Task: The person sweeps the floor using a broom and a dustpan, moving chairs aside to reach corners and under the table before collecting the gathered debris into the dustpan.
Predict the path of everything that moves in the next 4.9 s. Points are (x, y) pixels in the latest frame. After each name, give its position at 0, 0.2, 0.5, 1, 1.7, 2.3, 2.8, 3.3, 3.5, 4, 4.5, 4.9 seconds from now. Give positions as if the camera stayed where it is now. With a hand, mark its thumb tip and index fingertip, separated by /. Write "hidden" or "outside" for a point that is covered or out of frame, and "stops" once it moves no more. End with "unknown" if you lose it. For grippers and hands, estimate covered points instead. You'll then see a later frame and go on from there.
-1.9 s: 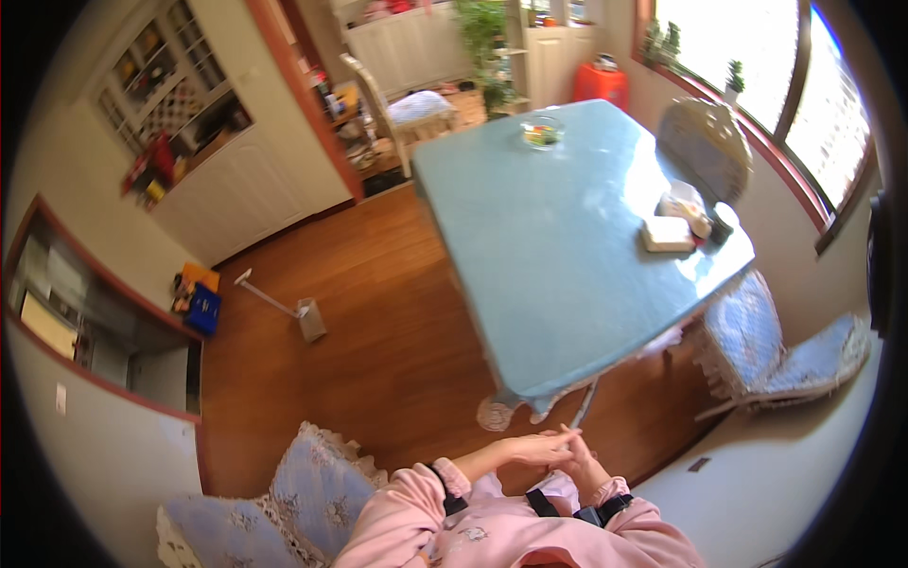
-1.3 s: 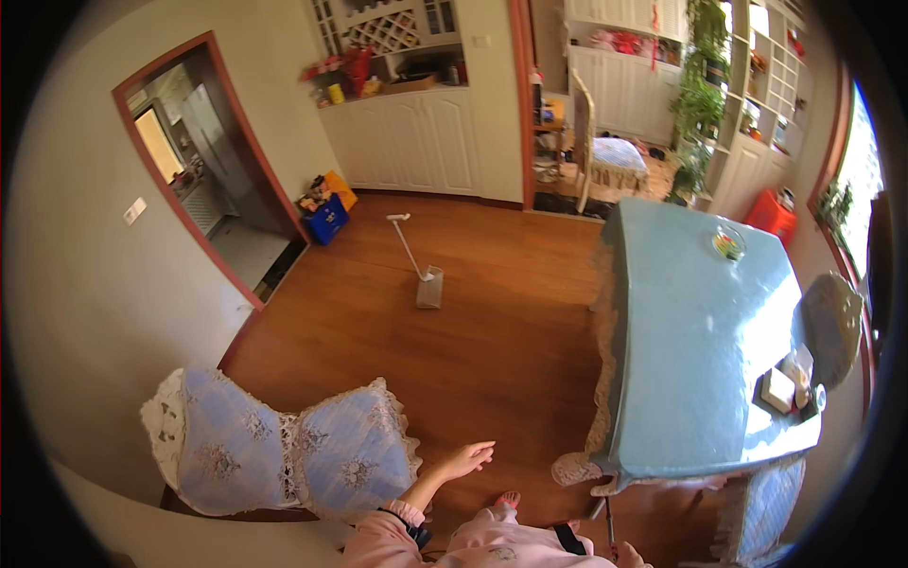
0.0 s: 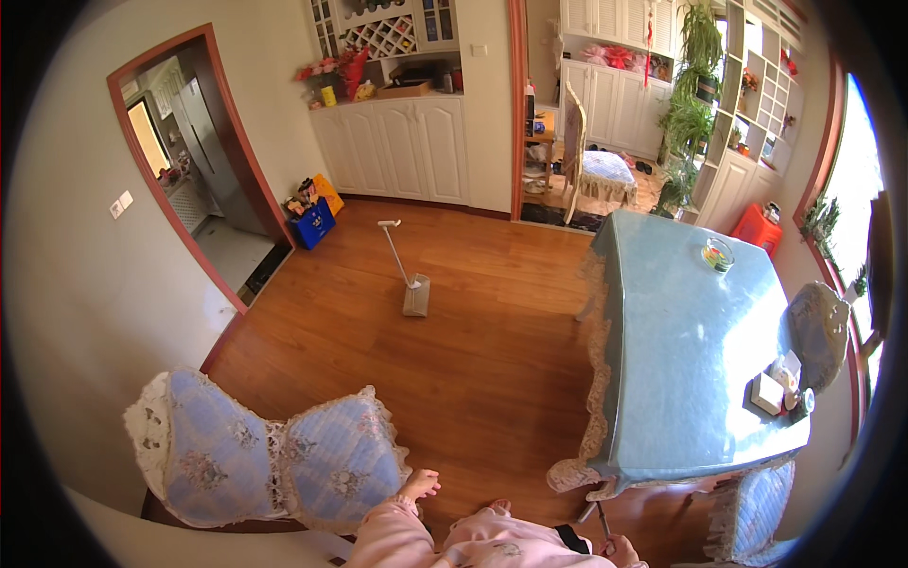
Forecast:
gray long-handled broom: (603, 520) (600, 515) (598, 511) (595, 517) (638, 534) (700, 481) (615, 543) (688, 513) (690, 503) (621, 560) (710, 481) (624, 537)
left hand: (435, 474)/(435, 471) (430, 479)/(431, 477) (423, 477)/(424, 474) (432, 465)/(433, 462) (630, 470)/(648, 453) (632, 471)/(653, 446) (629, 472)/(653, 445) (628, 472)/(651, 446) (621, 468)/(643, 442) (622, 471)/(644, 445) (633, 468)/(657, 443) (624, 470)/(643, 443)
right hand: (612, 542)/(606, 541) (609, 540)/(602, 540) (604, 534)/(602, 530) (595, 539)/(596, 537) outside (682, 501)/(690, 496) outside (655, 556)/(663, 549) (653, 548)/(660, 542) outside (684, 512)/(689, 505) outside

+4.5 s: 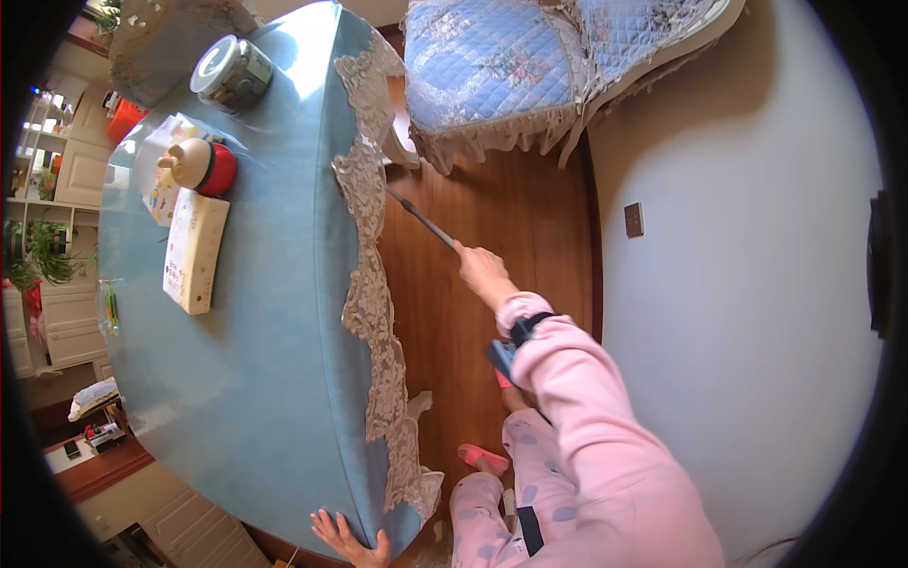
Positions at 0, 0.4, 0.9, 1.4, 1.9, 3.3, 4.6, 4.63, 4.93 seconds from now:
gray long-handled broom: (414, 210) (506, 361) (533, 248) (531, 420) (536, 419) (562, 389) (542, 469) (536, 467) (500, 524)
left hand: (381, 530)/(337, 513) (386, 526)/(343, 508) (381, 523)/(338, 506) (389, 533)/(367, 513) (379, 535)/(363, 515) (369, 544)/(349, 517) (303, 554)/(301, 541) (300, 554)/(299, 541) outside/(326, 558)
right hand: (469, 260)/(458, 243) (583, 430)/(575, 410) (592, 338)/(588, 317) (558, 494)/(561, 478) (567, 500)/(572, 483) (561, 467)/(567, 451) (520, 513)/(527, 502) (520, 512)/(528, 501) (463, 564)/(475, 556)

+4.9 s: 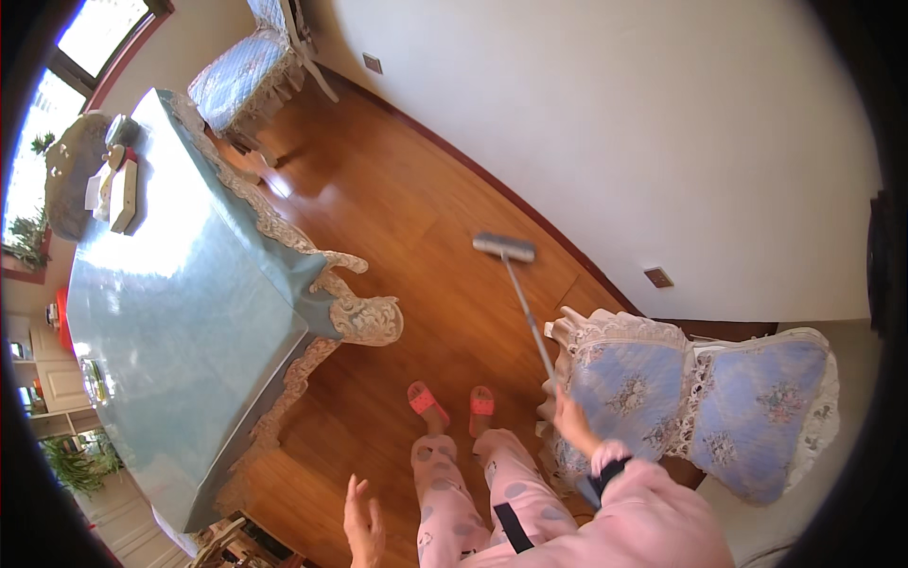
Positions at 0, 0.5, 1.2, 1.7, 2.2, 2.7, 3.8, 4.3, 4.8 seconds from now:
gray long-handled broom: (529, 318) (519, 367) (463, 431) (384, 297) (479, 397) (311, 366) (438, 483) (450, 443) (485, 468)
left hand: (373, 500)/(351, 474) (405, 501)/(384, 477) (366, 553)/(349, 539) outside/(383, 558) (412, 567)/(400, 556) outside outside outside outside
right hand: (558, 400)/(557, 381) (575, 449)/(571, 434) (514, 496)/(514, 480) (417, 309)/(409, 298) (548, 463)/(549, 445) (377, 388)/(370, 373) (510, 543)/(512, 522) (529, 503)/(529, 485) (527, 499)/(534, 507)

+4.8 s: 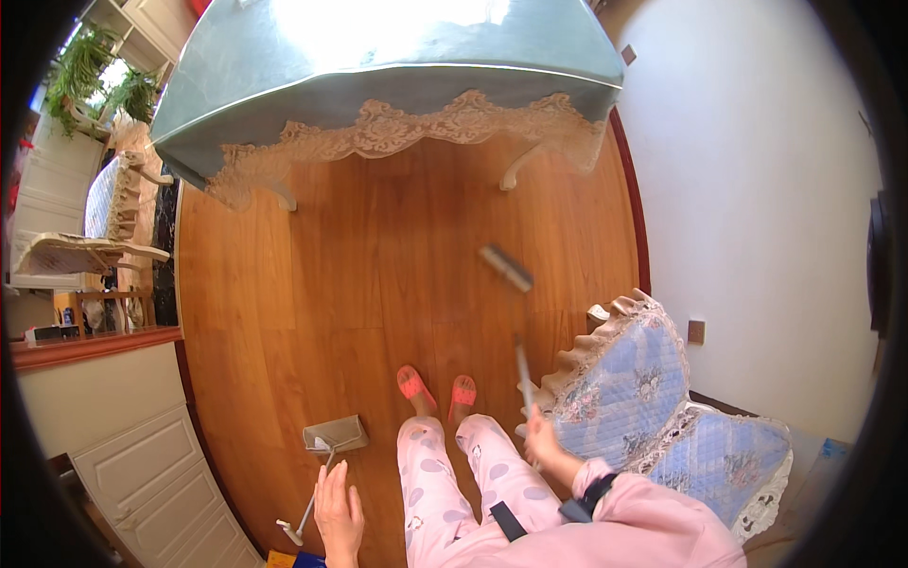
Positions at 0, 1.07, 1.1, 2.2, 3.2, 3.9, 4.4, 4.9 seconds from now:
gray long-handled broom: (519, 352) (552, 358) (533, 367) (424, 324) (488, 386) (377, 427) (382, 438) (428, 455)
beige long-handled dustpan: (335, 437) (335, 437) (335, 437) (339, 432) (334, 416) stops
left hand: (350, 488)/(342, 465) (297, 541)/(288, 523) (295, 545)/(285, 527) (315, 514)/(294, 503) (294, 496)/(297, 484) (296, 487)/(301, 474) stops
right hand: (531, 411)/(525, 427) (559, 387)/(551, 402) (539, 402)/(530, 417) (444, 376)/(449, 361) (499, 411)/(493, 427) (426, 503)/(423, 485) (444, 495)/(432, 478) (498, 522)/(496, 504)

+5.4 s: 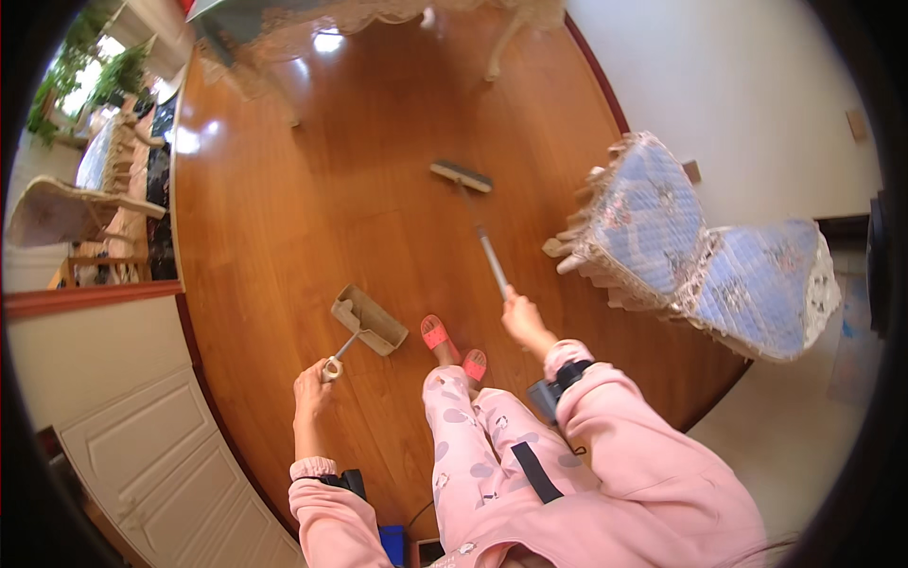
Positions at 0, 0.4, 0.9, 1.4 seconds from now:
gray long-handled broom: (482, 236) (431, 349) (414, 333) (429, 353)
beige long-handled dustpan: (367, 322) (368, 328) (352, 336) (353, 339)
left hand: (331, 374)/(331, 361) (342, 364)/(344, 347) (342, 376)/(342, 360) (342, 378)/(341, 359)
right hand: (506, 299)/(508, 285) (469, 425)/(467, 407) (454, 413)/(451, 395) (467, 437)/(462, 425)

